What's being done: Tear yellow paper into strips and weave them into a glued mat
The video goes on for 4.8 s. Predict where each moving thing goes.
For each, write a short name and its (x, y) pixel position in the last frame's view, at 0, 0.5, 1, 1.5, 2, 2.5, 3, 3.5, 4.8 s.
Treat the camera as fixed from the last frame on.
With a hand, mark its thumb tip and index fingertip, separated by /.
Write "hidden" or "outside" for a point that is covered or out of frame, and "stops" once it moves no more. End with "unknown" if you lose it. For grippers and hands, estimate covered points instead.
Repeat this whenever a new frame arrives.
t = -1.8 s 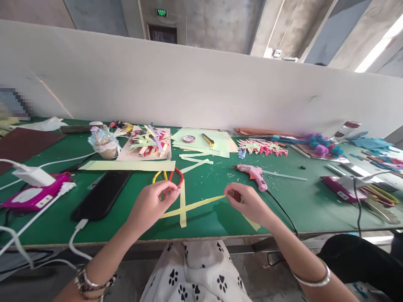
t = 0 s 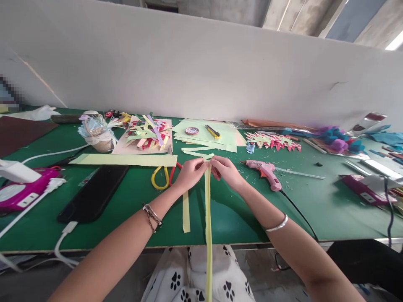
long yellow paper strip: (208, 228) (205, 231) (205, 232) (205, 230) (204, 229) (204, 223) (208, 217) (213, 205) (210, 194)
left hand: (209, 162)/(201, 172) (209, 161)/(204, 172) (207, 159)/(199, 172) (207, 157)/(201, 173) (209, 159)/(207, 175) (213, 161)/(212, 178) (213, 160)/(212, 177) (208, 157)/(208, 174) (207, 157)/(208, 172)

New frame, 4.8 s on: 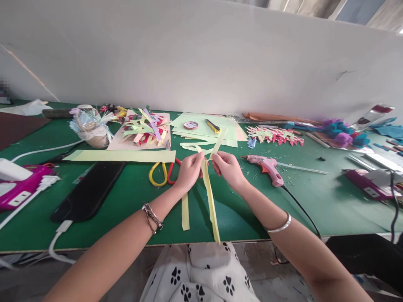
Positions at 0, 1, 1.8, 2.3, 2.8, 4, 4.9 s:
long yellow paper strip: (210, 191) (206, 183) (206, 176) (209, 172) (204, 168) (208, 161) (208, 161)
left hand: (206, 153)/(207, 168) (213, 157)/(210, 173) (211, 156)/(210, 173) (210, 153)/(209, 172) (206, 151)/(206, 170) (210, 152)/(211, 172) (206, 152)/(205, 172)

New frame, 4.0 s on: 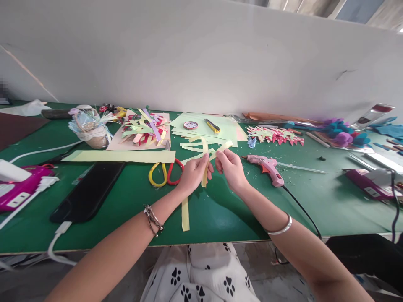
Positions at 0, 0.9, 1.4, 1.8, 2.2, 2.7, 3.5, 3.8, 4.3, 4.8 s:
long yellow paper strip: (208, 161) (208, 161) (210, 159) (211, 158) (213, 153) (216, 149) (232, 149) (241, 126) (202, 155) (195, 153)
left hand: (210, 153)/(211, 172) (206, 153)/(205, 172) (209, 154)/(207, 172) (207, 151)/(206, 171) (208, 154)/(207, 176) (211, 156)/(208, 175) (199, 179)/(191, 160) (229, 152)/(232, 146) (198, 126)/(209, 122) (202, 139)/(218, 141)
right hand: (217, 151)/(222, 164) (210, 155)/(217, 168) (209, 156)/(217, 168) (210, 156)/(217, 169) (207, 157)/(214, 170) (210, 154)/(215, 168) (233, 165)/(233, 168) (260, 148)/(258, 159) (213, 201)/(215, 204) (216, 146)/(209, 143)

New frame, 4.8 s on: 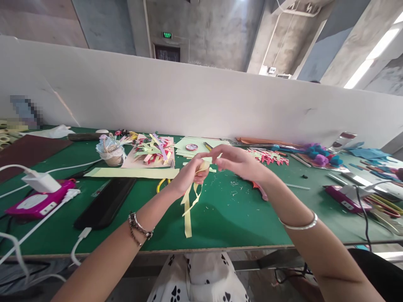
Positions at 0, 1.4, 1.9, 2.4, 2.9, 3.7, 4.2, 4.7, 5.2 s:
long yellow paper strip: (200, 168) (203, 185) (198, 185) (198, 186) (194, 189) (198, 185) (199, 182) (197, 181) (195, 179)
left hand: (205, 159)/(216, 160) (201, 187)/(195, 197) (196, 187)/(194, 195) (196, 189)/(195, 196) (195, 190)/(194, 195) (197, 186)/(196, 190) (194, 183)/(196, 186) (180, 181)/(181, 187) (172, 186)/(174, 189)
right hand: (214, 162)/(209, 161) (208, 184)/(212, 189) (205, 186)/(210, 194) (202, 188)/(209, 191) (198, 189)/(207, 194) (203, 186)/(209, 195) (204, 186)/(208, 191) (215, 182)/(218, 189) (219, 175)/(220, 180)

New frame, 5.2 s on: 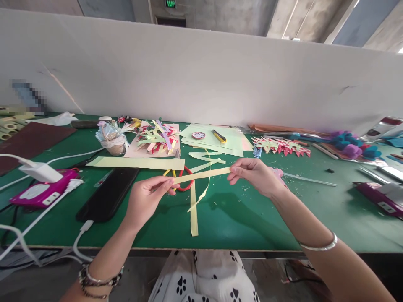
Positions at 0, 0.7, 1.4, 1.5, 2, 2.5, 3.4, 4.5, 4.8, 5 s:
long yellow paper strip: (201, 174) (194, 184) (200, 211) (214, 202) (211, 201) stops
long yellow paper strip: (208, 186) (208, 182) (226, 141) (231, 148) (223, 154) (211, 166) (219, 167) (209, 176) stops
left hand: (174, 182)/(177, 184) (205, 180)/(209, 190) (215, 181)/(221, 182) (220, 184)/(220, 188) (211, 161)/(214, 158) (211, 160)/(211, 163) (210, 176)/(209, 169) (205, 176)/(203, 183) (204, 177)/(204, 181) (202, 176)/(203, 180)
right hand: (231, 169)/(231, 175) (217, 164)/(209, 167) (235, 152)/(238, 158) (244, 146)/(245, 154) (248, 156)/(248, 164) (227, 171)/(229, 180) (214, 182)/(210, 166) (213, 183)/(221, 190) (215, 180)/(227, 190) (214, 184)/(220, 187)

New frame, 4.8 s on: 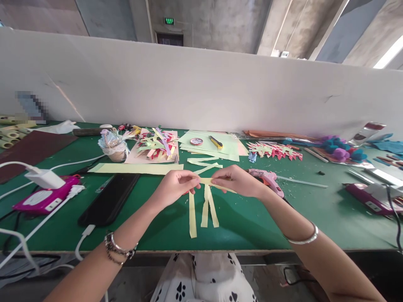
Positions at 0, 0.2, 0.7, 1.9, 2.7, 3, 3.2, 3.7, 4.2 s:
long yellow paper strip: (207, 180) (208, 181) (207, 180) (203, 175) (201, 177) (201, 176) (201, 176) stops
left hand: (202, 180)/(202, 184) (200, 179)/(201, 183) (190, 175)/(190, 182) (180, 174)/(181, 177) (178, 176)/(178, 179) (180, 176)/(179, 178) (179, 178)/(179, 180) (181, 180)/(180, 187) (176, 183)/(177, 190)
right hand: (212, 182)/(223, 192) (212, 186)/(216, 189) (224, 192)/(218, 193) (219, 181)/(212, 170) (215, 183)/(211, 173) (212, 179)/(211, 177) (216, 174)/(214, 178) (220, 171)/(217, 176) (225, 167)/(222, 170)

